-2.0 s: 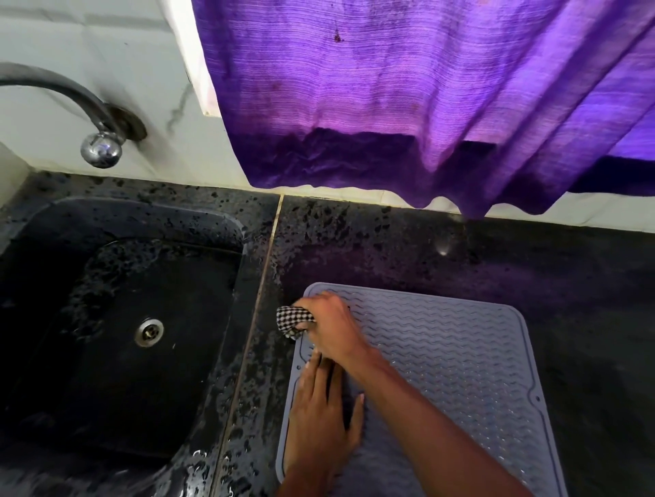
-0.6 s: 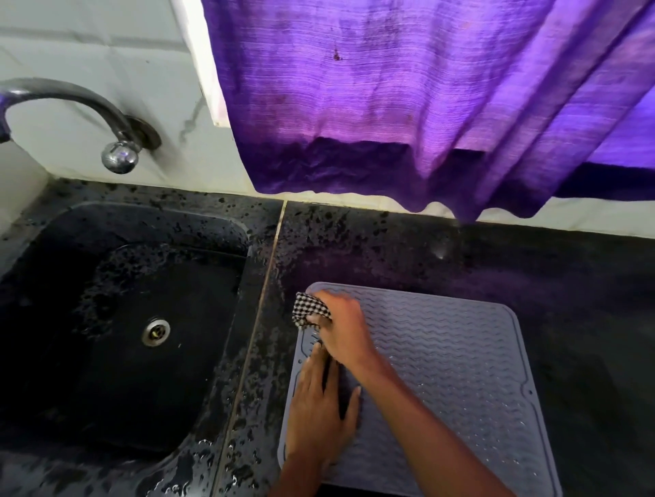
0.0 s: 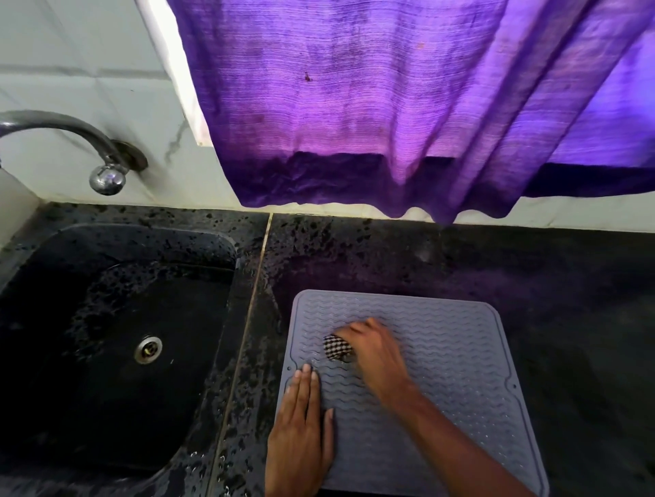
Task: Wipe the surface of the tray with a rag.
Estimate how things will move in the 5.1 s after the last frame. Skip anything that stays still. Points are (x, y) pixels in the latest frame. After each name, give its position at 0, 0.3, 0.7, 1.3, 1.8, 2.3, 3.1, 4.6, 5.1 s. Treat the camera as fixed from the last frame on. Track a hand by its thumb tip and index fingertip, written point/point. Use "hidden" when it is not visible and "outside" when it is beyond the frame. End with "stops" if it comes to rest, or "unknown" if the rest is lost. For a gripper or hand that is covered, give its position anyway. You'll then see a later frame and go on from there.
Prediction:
black-and-white checkered rag: (340, 346) (437, 347) (383, 341) (450, 349) (446, 343) (428, 363) (337, 370) (422, 374) (413, 369)
left hand: (329, 404)/(311, 378) (329, 408)/(312, 377) (303, 350)/(314, 322) (311, 343)/(323, 309) (314, 329)/(322, 310) (309, 345)/(324, 311) (339, 335)/(336, 292) (348, 334)/(345, 297) (348, 333)/(346, 296)
right hand: (351, 352)/(333, 334) (455, 374)/(435, 336) (396, 370)/(379, 331) (464, 372)/(445, 342) (456, 361)/(437, 336) (443, 385)/(422, 355) (342, 375)/(331, 360) (442, 402)/(420, 367) (431, 382)/(409, 353)

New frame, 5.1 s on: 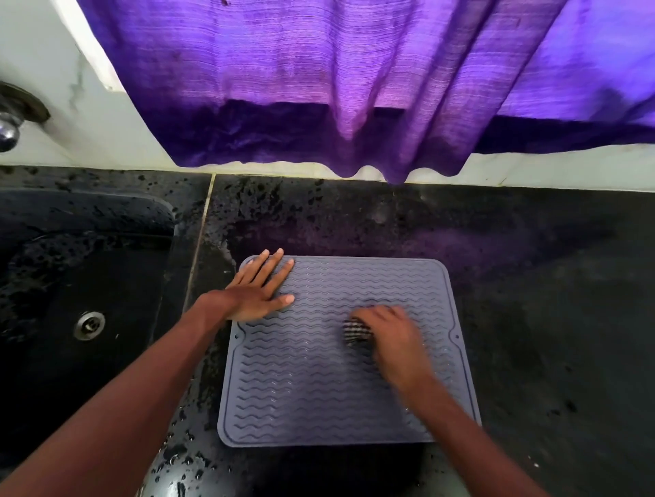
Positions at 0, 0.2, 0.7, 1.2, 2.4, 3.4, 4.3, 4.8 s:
black-and-white checkered rag: (358, 331) (341, 337) (453, 326) (392, 326) (455, 308) (312, 335) (305, 345) (262, 357)
right hand: (375, 342)/(354, 316) (354, 344)/(335, 321) (471, 350)/(449, 321) (404, 341)/(388, 315) (451, 316)/(457, 301) (325, 344)/(310, 320) (317, 353)/(303, 330) (277, 371)/(255, 343)

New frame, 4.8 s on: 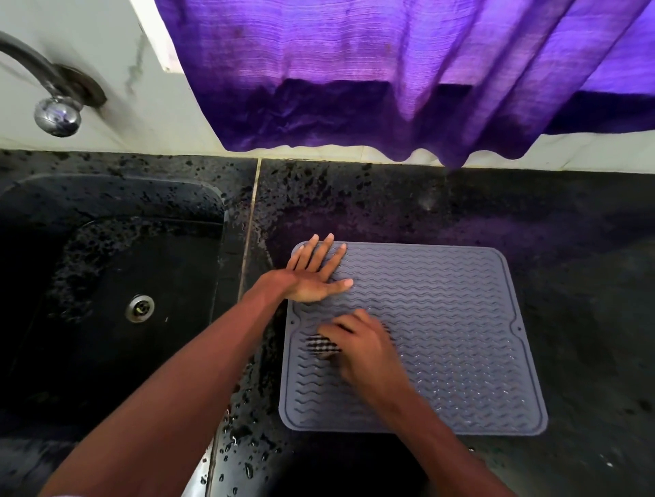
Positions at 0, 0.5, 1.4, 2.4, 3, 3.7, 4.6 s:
black-and-white checkered rag: (323, 344) (347, 351) (365, 356) (360, 359) (314, 366) (295, 372) (284, 397)
right hand: (338, 359)/(317, 331) (363, 363)/(346, 337) (379, 371)/(363, 342) (374, 378)/(358, 346) (330, 373)/(309, 352) (313, 375)/(295, 362) (305, 400)/(279, 382)

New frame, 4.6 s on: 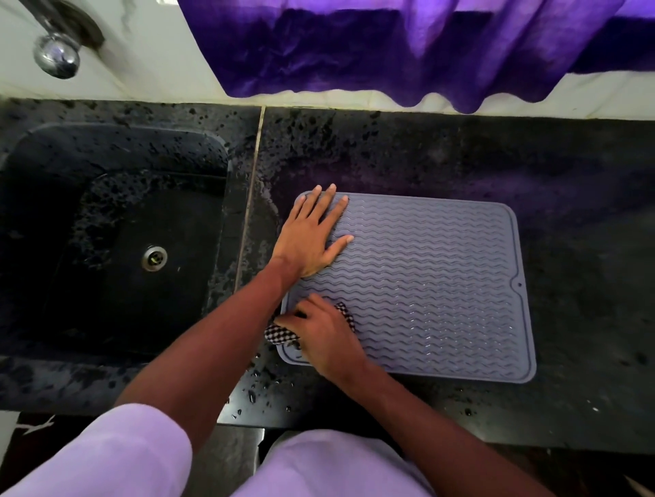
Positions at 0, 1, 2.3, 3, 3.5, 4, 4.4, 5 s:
black-and-white checkered rag: (283, 334) (294, 355) (518, 294) (494, 297) (442, 279) (553, 288) (439, 276) (542, 276)
left hand: (347, 235)/(341, 198) (347, 233)/(337, 199) (340, 266)/(327, 235) (349, 271)/(329, 234) stops
right hand: (302, 338)/(278, 321) (309, 364)/(290, 337) (531, 315)/(521, 286) (509, 325)/(492, 284) (444, 288)/(437, 264) (559, 302)/(556, 289) (447, 291)/(441, 260) (550, 290)/(546, 278)

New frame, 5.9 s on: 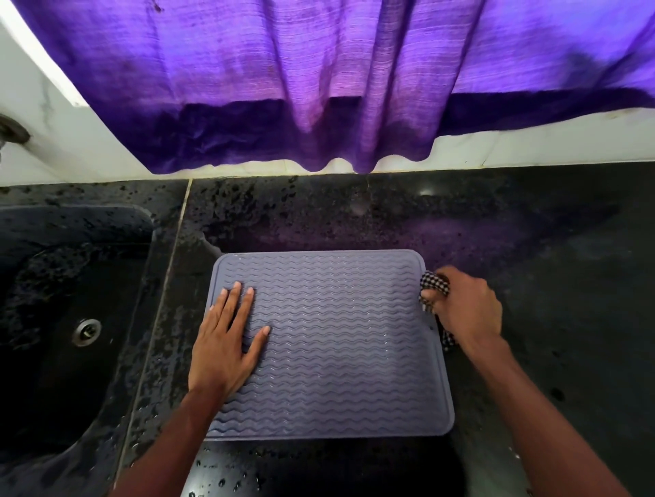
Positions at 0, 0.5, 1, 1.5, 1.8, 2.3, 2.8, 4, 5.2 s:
black-and-white checkered rag: (435, 287) (417, 302) (443, 372) (428, 337) (436, 383) (406, 363) (272, 329) (306, 303) (335, 268)
left hand: (264, 328)/(247, 290) (265, 327)/(246, 290) (264, 328)/(244, 291) (263, 328)/(245, 291) (264, 327)/(245, 291) (264, 328)/(245, 290) (241, 320)/(242, 295) (248, 322)/(243, 295) (254, 321)/(242, 289)
right hand: (428, 292)/(434, 278) (418, 306)/(418, 296) (441, 387)/(449, 373) (441, 356)/(438, 333) (465, 426)/(445, 385) (399, 382)/(397, 357) (288, 342)/(272, 318) (321, 317)/(305, 291) (345, 274)/(334, 260)

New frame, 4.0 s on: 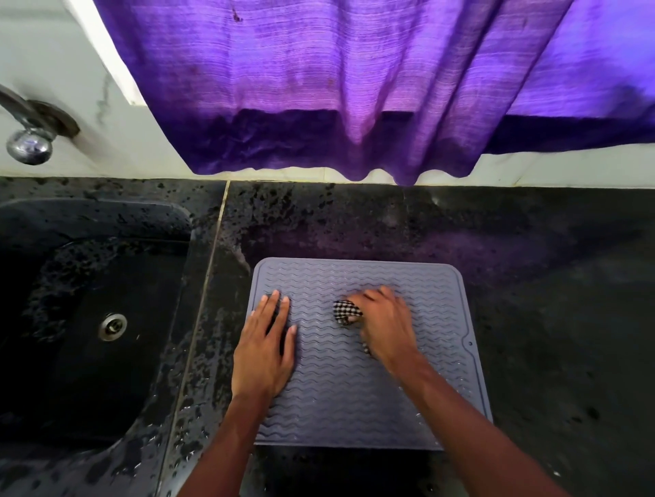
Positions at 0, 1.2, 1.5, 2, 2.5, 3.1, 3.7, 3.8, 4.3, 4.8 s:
black-and-white checkered rag: (347, 312) (375, 278) (439, 277) (339, 270) (447, 274) (314, 266) (405, 265) (377, 260) (394, 273) (416, 266)
left hand: (291, 327)/(283, 300) (296, 327)/(284, 294) (296, 327)/(283, 294) (306, 331)/(284, 294) stops
right hand: (361, 326)/(346, 299) (385, 285)/(375, 270) (453, 285)/(444, 274) (351, 275)/(343, 262) (457, 288)/(453, 276) (325, 275)/(314, 257) (424, 271)/(419, 260) (390, 273)/(385, 254) (409, 282)/(393, 264) (397, 270)/(408, 264)

